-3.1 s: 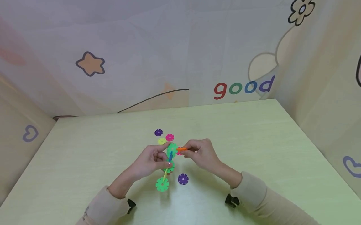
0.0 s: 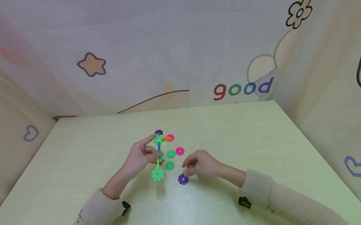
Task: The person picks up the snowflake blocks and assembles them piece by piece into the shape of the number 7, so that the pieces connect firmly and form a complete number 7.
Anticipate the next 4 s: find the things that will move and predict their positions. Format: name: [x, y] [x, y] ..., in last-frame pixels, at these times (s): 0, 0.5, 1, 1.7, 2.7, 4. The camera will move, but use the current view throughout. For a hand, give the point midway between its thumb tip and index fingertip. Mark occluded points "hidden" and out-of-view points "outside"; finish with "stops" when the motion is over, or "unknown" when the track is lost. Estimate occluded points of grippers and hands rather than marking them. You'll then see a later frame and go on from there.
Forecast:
green, yellow and blue snowflake block chain: [159, 158] [158, 157] [159, 158] [161, 159] [163, 162] [165, 164]
orange snowflake block: [168, 139] [166, 138] [168, 139] [170, 141] [173, 143] [174, 147]
purple snowflake block: [183, 179] [183, 179] [185, 179] [183, 169] [186, 146] [184, 146]
right hand: [185, 168] [184, 175] [186, 176] [185, 166] [187, 142] [183, 142]

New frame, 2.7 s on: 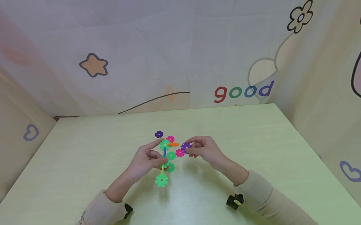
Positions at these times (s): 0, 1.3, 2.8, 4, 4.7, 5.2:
green, yellow and blue snowflake block chain: [164, 163] [165, 166] [164, 171] [151, 166] stops
orange snowflake block: [173, 144] [175, 148] [171, 153] [159, 148] stops
purple snowflake block: [187, 148] [184, 148] [180, 152] [167, 147] stops
left hand: [169, 146] [170, 146] [169, 153] [157, 149] stops
right hand: [187, 144] [184, 144] [180, 148] [183, 146] [181, 150] [186, 149]

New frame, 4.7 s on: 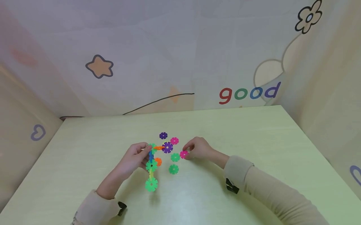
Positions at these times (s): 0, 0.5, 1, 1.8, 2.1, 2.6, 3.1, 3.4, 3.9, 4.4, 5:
green, yellow and blue snowflake block chain: [152, 166] [153, 167] [154, 168] [159, 171] [160, 171] [161, 172] [163, 174] [160, 175] [161, 176] [158, 174] [146, 171]
orange snowflake block: [159, 148] [161, 149] [163, 151] [168, 153] [170, 154] [171, 155] [171, 156] [169, 156] [169, 156] [166, 154] [153, 151]
purple snowflake block: [168, 148] [169, 149] [171, 150] [177, 153] [179, 154] [180, 155] [180, 156] [178, 157] [178, 157] [175, 156] [161, 151]
pink snowflake block: [184, 154] [188, 155] [190, 155] [194, 154] [193, 155] [191, 155] [190, 155] [188, 157] [188, 158] [184, 157] [170, 151]
left hand: [157, 149] [158, 150] [160, 152] [165, 153] [166, 154] [167, 155] [174, 150] [180, 153] [181, 155] [177, 154] [165, 149]
right hand: [185, 151] [190, 151] [192, 152] [195, 151] [195, 153] [192, 154] [191, 155] [190, 157] [188, 158] [186, 156] [186, 153]

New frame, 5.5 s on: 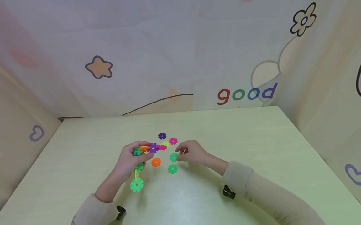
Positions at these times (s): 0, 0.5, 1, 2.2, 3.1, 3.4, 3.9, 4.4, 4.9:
green, yellow and blue snowflake block chain: [139, 167] [138, 166] hidden [143, 168] [149, 171] [149, 171] [151, 172] [149, 170] [144, 167]
orange snowflake block: [145, 148] [143, 148] hidden [149, 149] [156, 151] [156, 151] [158, 152] [156, 151] [149, 147]
purple snowflake block: [153, 148] [152, 147] hidden [158, 149] [165, 151] [165, 152] [167, 153] [165, 151] [158, 146]
pink snowflake block: [162, 148] [160, 146] hidden [167, 148] [174, 152] [174, 152] [176, 153] [173, 151] [166, 146]
light green snowflake block: [174, 157] [175, 157] [175, 158] [185, 155] [185, 153] [185, 153] [184, 154] [181, 152] [175, 146]
right hand: [178, 153] [176, 154] [178, 155] [185, 151] [186, 148] [185, 149] [183, 149] [182, 146] [185, 147]

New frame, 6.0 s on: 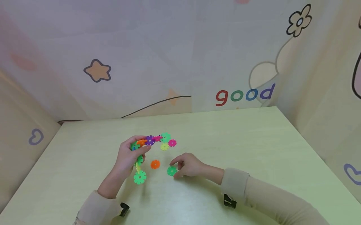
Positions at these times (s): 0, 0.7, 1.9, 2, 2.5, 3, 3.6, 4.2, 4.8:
green, yellow and blue snowflake block chain: [139, 161] [139, 162] [141, 165] [141, 165] [143, 167] [145, 171] [148, 176] [154, 182] [152, 195]
orange snowflake block: [142, 142] [142, 144] [145, 145] [145, 146] [148, 148] [151, 151] [154, 157] [157, 163] hidden
purple snowflake block: [150, 141] [151, 142] [154, 144] [153, 145] [157, 147] [160, 151] [162, 156] [165, 161] [163, 168]
pink snowflake block: [158, 139] [159, 140] [161, 143] [162, 143] [165, 147] [168, 151] [171, 155] [173, 158] [171, 166]
light green snowflake block: [166, 137] [167, 139] [169, 142] [169, 142] [173, 147] [176, 151] [178, 154] [181, 155] [178, 162]
green snowflake block: [172, 171] [172, 172] [179, 161] [180, 159] [186, 149] [185, 150] [186, 152] [189, 154] [187, 158]
left hand: [154, 140] [155, 141] [156, 143] [157, 143] [159, 146] [162, 150] [163, 152] [165, 156] [175, 162]
right hand: [175, 167] [175, 169] [181, 158] [182, 157] [188, 148] [186, 149] [187, 151] [189, 152] [187, 156]

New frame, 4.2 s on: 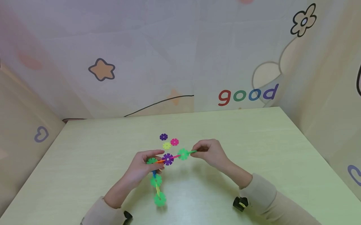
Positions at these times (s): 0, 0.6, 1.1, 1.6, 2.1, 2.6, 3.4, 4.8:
green, yellow and blue snowflake block chain: [156, 181] [155, 193] [154, 195] [153, 196] [154, 195] [153, 192] [146, 190] [144, 189]
purple snowflake block: [168, 159] [165, 166] [163, 166] [162, 166] [162, 165] [160, 163] [150, 160] [149, 160]
pink snowflake block: [176, 157] [173, 164] [172, 165] [171, 166] [171, 165] [169, 163] [159, 159] [157, 158]
light green snowflake block: [183, 154] [181, 161] [179, 163] [179, 163] [179, 162] [177, 160] [167, 155] [165, 155]
green snowflake block: [192, 153] [189, 157] [188, 159] [187, 159] [186, 159] [184, 156] [174, 151] [172, 151]
left hand: [168, 155] [178, 161] [177, 161] [177, 161] [177, 161] [175, 158] [166, 154] [164, 154]
right hand: [192, 151] [189, 155] [188, 158] [187, 159] [187, 159] [185, 155] [182, 137] [180, 139]

